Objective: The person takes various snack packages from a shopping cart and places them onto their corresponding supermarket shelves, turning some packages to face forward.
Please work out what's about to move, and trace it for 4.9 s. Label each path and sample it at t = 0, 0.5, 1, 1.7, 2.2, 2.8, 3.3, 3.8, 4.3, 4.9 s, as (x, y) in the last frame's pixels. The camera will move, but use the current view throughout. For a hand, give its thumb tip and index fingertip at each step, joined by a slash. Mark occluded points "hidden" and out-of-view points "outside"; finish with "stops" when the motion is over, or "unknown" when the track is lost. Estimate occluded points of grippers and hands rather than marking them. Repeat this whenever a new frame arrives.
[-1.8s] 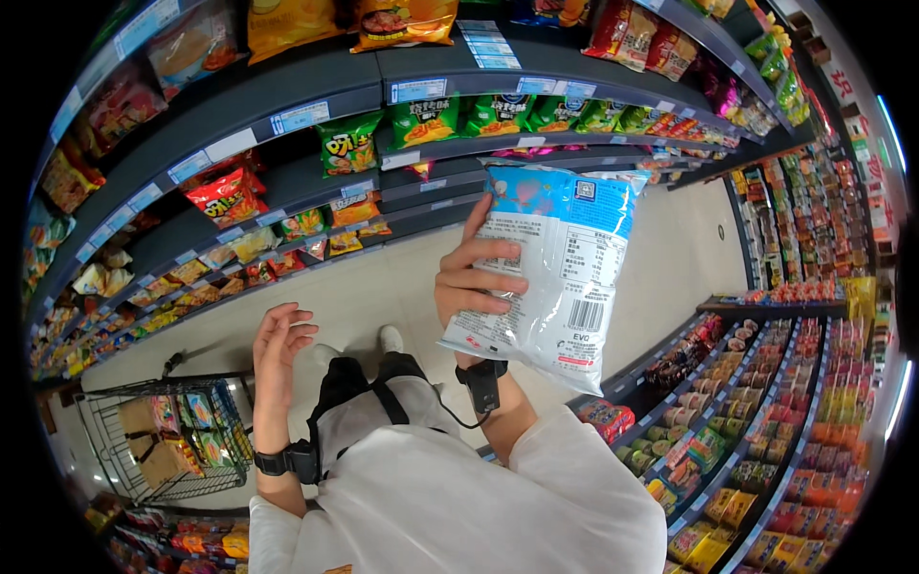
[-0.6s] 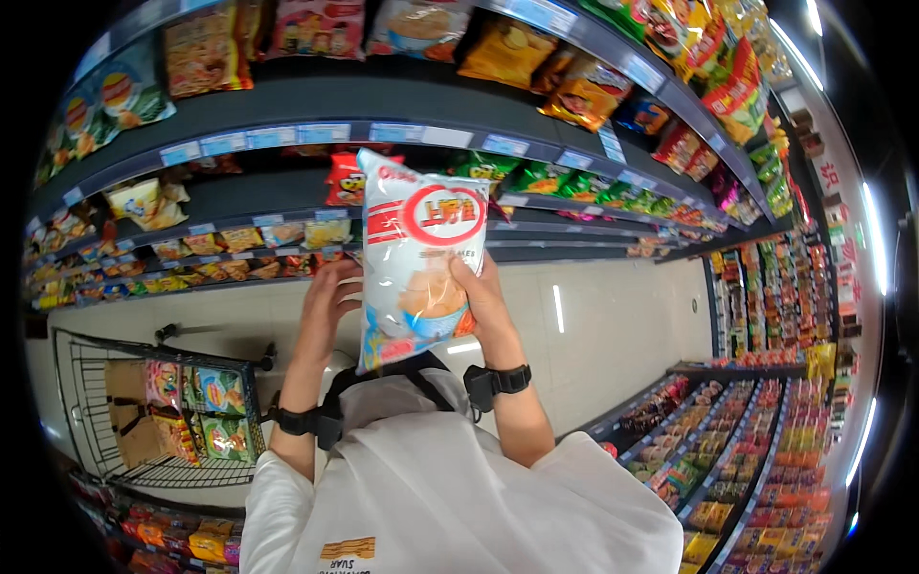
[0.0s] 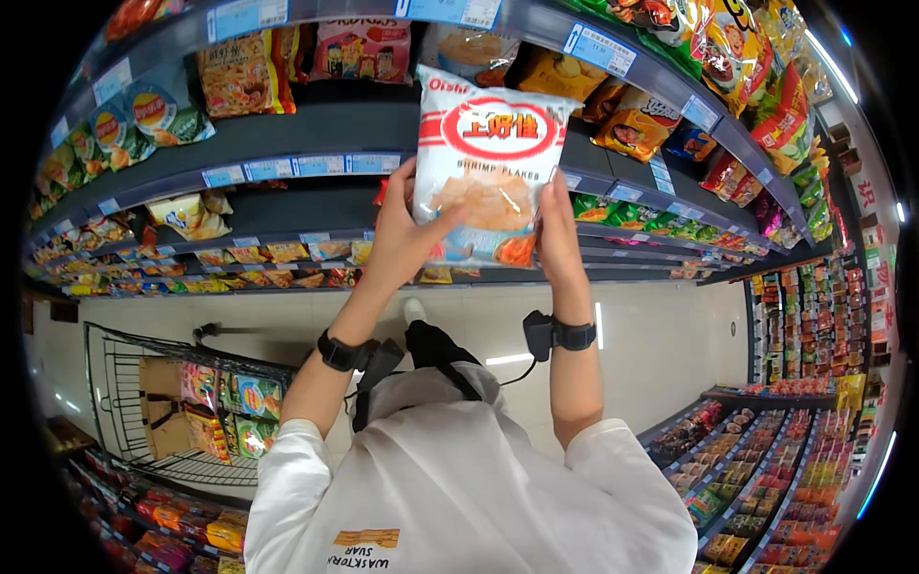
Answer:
white and blue shrimp flakes bag: (488, 169) (491, 91) (469, 92) (472, 67) stops
left hand: (464, 212)/(423, 163) (472, 107)/(433, 70) (437, 111)/(412, 75) (415, 138)/(406, 136) (376, 319)/(374, 320) (385, 468)/(389, 470) (332, 479)/(319, 475) (310, 461)/(309, 457) (318, 462)/(316, 458) (316, 456)/(316, 453)
right hand: (540, 183)/(538, 160) (529, 104)/(534, 81) (499, 116)/(513, 93) (513, 135)/(543, 103) (491, 229)/(506, 187) (488, 204)/(508, 167) (402, 237)/(405, 196) (295, 367)/(281, 356) (246, 412)/(247, 405) (230, 418)/(232, 414)

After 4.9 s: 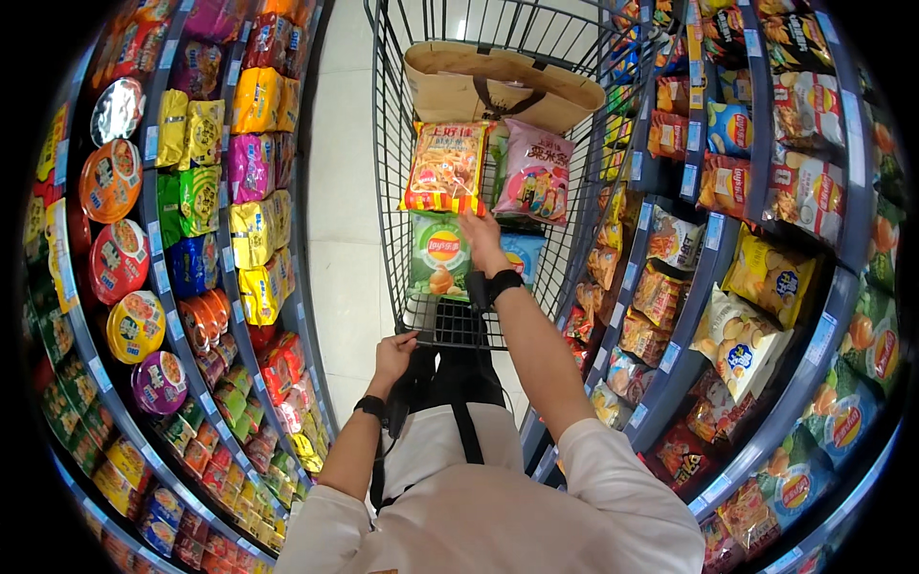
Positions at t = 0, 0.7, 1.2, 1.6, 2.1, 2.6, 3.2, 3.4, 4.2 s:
yellow and red prawn crackers bag: (445, 168) (453, 304) (477, 430) (541, 490) outside outside (579, 563) (592, 563) (700, 547)
wire shopping cart: (481, 179) (511, 158) stops
left hand: (415, 341)/(416, 333) (402, 285)/(428, 307) (461, 364)/(483, 375) (544, 470)/(560, 473) outside (556, 573)/(549, 572) (582, 546)/(604, 523) (601, 539)/(623, 510) (670, 513)/(695, 498)
right hand: (464, 209)/(467, 204) (484, 315)/(483, 297) (467, 463)/(479, 444) (504, 524)/(512, 519) (502, 536)/(506, 533) (506, 541)/(510, 536) (562, 552)/(580, 546) (578, 552)/(591, 547) (688, 542)/(692, 545)

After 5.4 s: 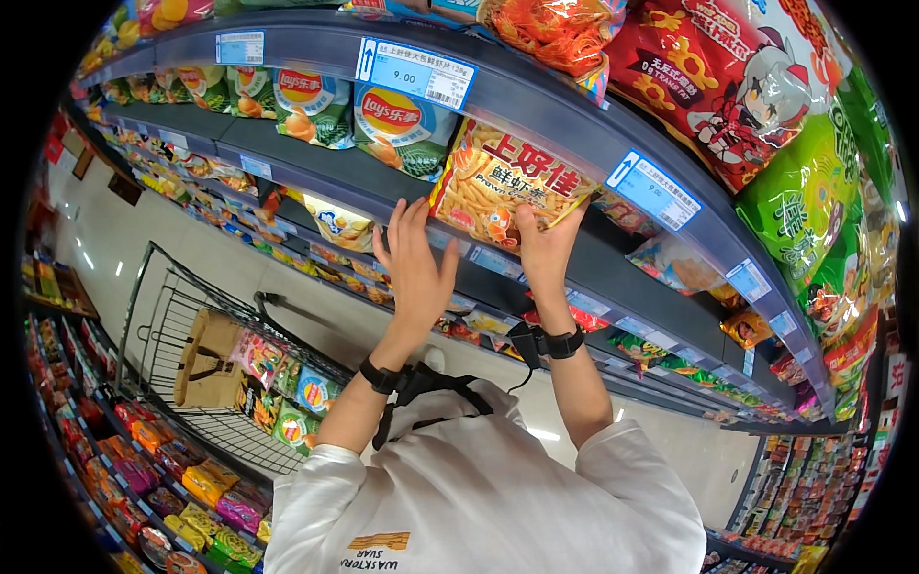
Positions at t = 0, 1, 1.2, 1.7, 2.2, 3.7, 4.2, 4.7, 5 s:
pink corn sticks bag: (258, 354) (258, 354) (258, 354) (258, 354) (258, 354) (253, 343) (238, 368) (253, 434) (295, 467)
wire shopping cart: (230, 366) (230, 366) (230, 366) (251, 406) (242, 404) (237, 376) (232, 375) (213, 372) (213, 372)
left hand: (454, 242)/(426, 207) (360, 459)/(332, 441) (372, 453)/(342, 439) (375, 471)/(351, 462) (383, 484)/(349, 480) (362, 486)/(332, 475) (352, 485)/(324, 473) (275, 454)/(277, 436) (286, 449)/(304, 430)
right hand: (517, 207)/(568, 179) (569, 332)/(617, 309) (574, 329)/(615, 302) (563, 327)/(595, 300) (424, 405)/(407, 380) (278, 335)/(284, 345) (263, 362)/(270, 358) (303, 428)/(305, 412) (337, 477)/(347, 449)

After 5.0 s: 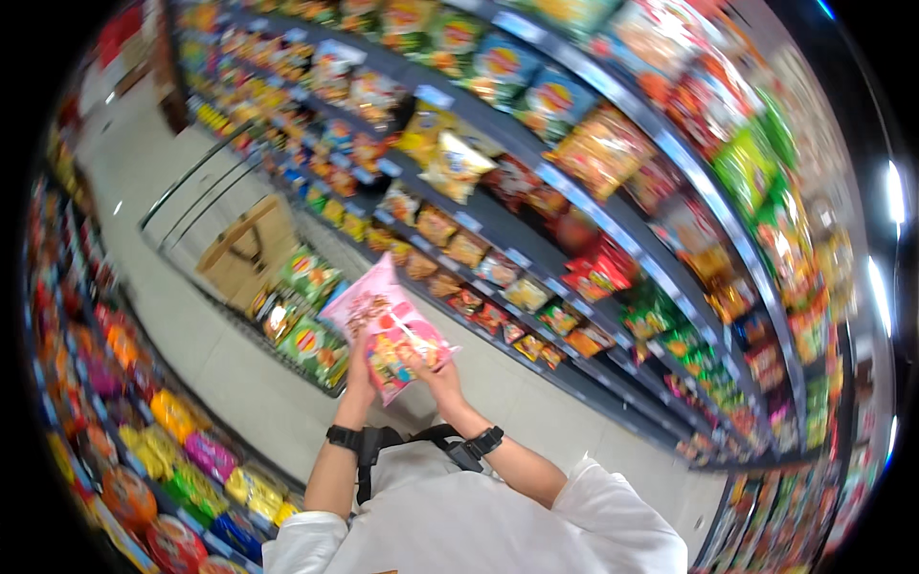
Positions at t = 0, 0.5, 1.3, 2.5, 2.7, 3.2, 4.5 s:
pink corn sticks bag: (389, 327) (472, 324) (579, 339) (578, 288) (578, 308) (631, 337) (685, 379)
left hand: (361, 329)/(378, 321) (492, 320)/(526, 308) (609, 332)/(634, 335) (577, 282)/(607, 298) (577, 293)/(593, 302) (620, 329)/(612, 300) (622, 342)/(628, 331)
right hand: (415, 359)/(423, 341) (569, 408)/(583, 390) (605, 413)/(616, 401) (661, 358)/(645, 333) (651, 351)/(637, 332) (645, 363)/(639, 348) (667, 365)/(671, 338)

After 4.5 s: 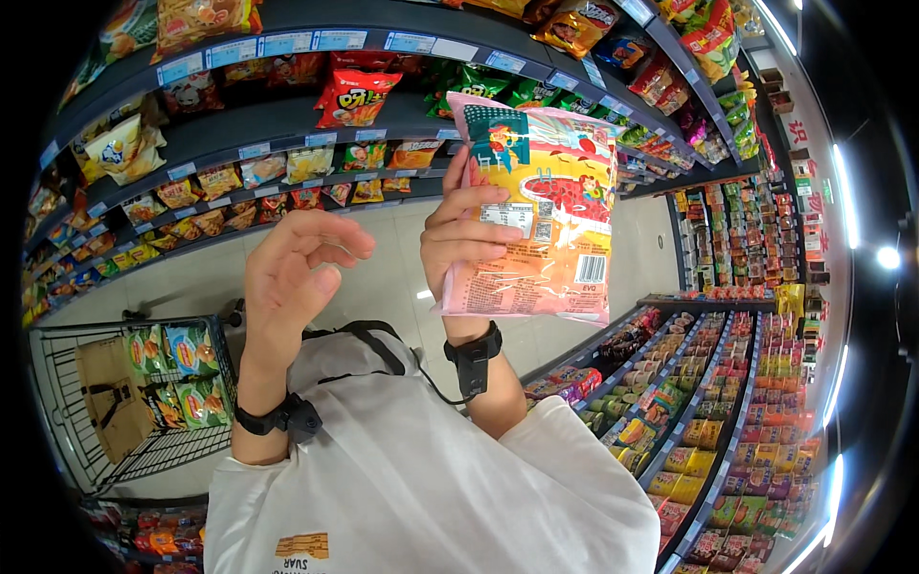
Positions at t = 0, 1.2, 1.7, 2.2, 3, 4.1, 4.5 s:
pink corn sticks bag: (534, 211) (407, 126) outside outside outside outside outside
left hand: (331, 275)/(346, 224) (310, 223)/(311, 164) (327, 76)/(306, 40) (324, 31)/outside (333, 33)/outside (235, 251)/(225, 239) (269, 394)/(238, 402)
right hand: (492, 190)/(469, 149) (474, 151)/(441, 126) (419, 50)/(470, 22) outside outside (241, 178)/(234, 170) (262, 288)/(251, 284)

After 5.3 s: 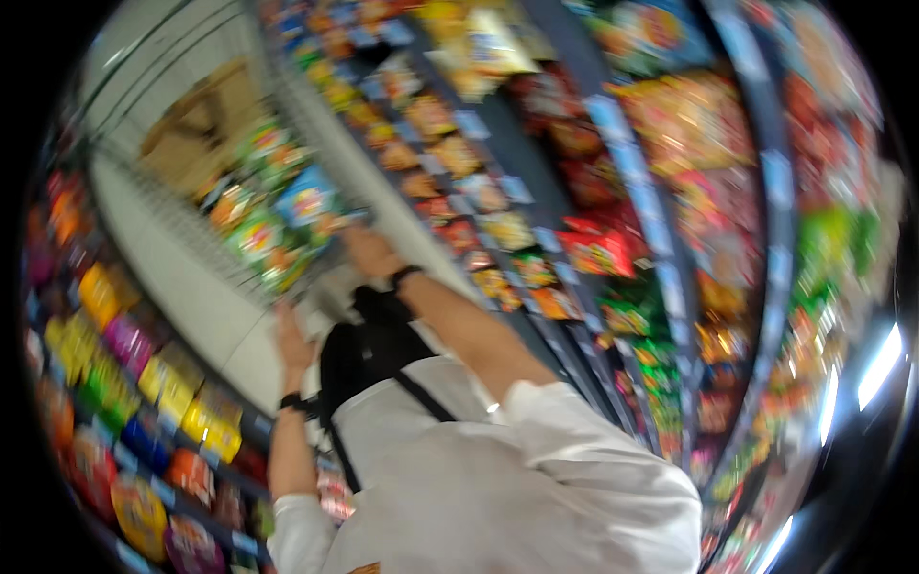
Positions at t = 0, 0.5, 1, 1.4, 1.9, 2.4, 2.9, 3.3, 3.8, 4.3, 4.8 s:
wire shopping cart: (223, 165) (258, 189) (281, 192) (296, 192) (301, 210) (307, 216) (274, 165) (247, 116) (230, 80) (220, 58) (227, 44)
blue Lay's chips bag: (307, 199) (307, 199) (307, 199) (307, 199) (307, 199) (307, 199) (307, 199) (307, 199) (307, 199) (276, 101) (279, 96)
left hand: (316, 332)/(289, 299) (348, 352)/(313, 318) (357, 366)/(330, 336) (358, 379)/(339, 343) (385, 381)/(362, 353) (387, 378)/(362, 354) (358, 350)/(322, 319) (324, 307)/(289, 268) (274, 234)/(249, 197) (248, 181)/(230, 162) (243, 172)/(230, 158)
right hand: (360, 248)/(352, 229) (406, 272)/(386, 248) (415, 295)/(399, 270) (424, 312)/(406, 281) (448, 318)/(425, 290) (459, 314)/(430, 289) (420, 277)/(396, 254) (394, 235)/(367, 203) (361, 161)/(334, 141) (295, 119)/(301, 100) (276, 116)/(296, 115)

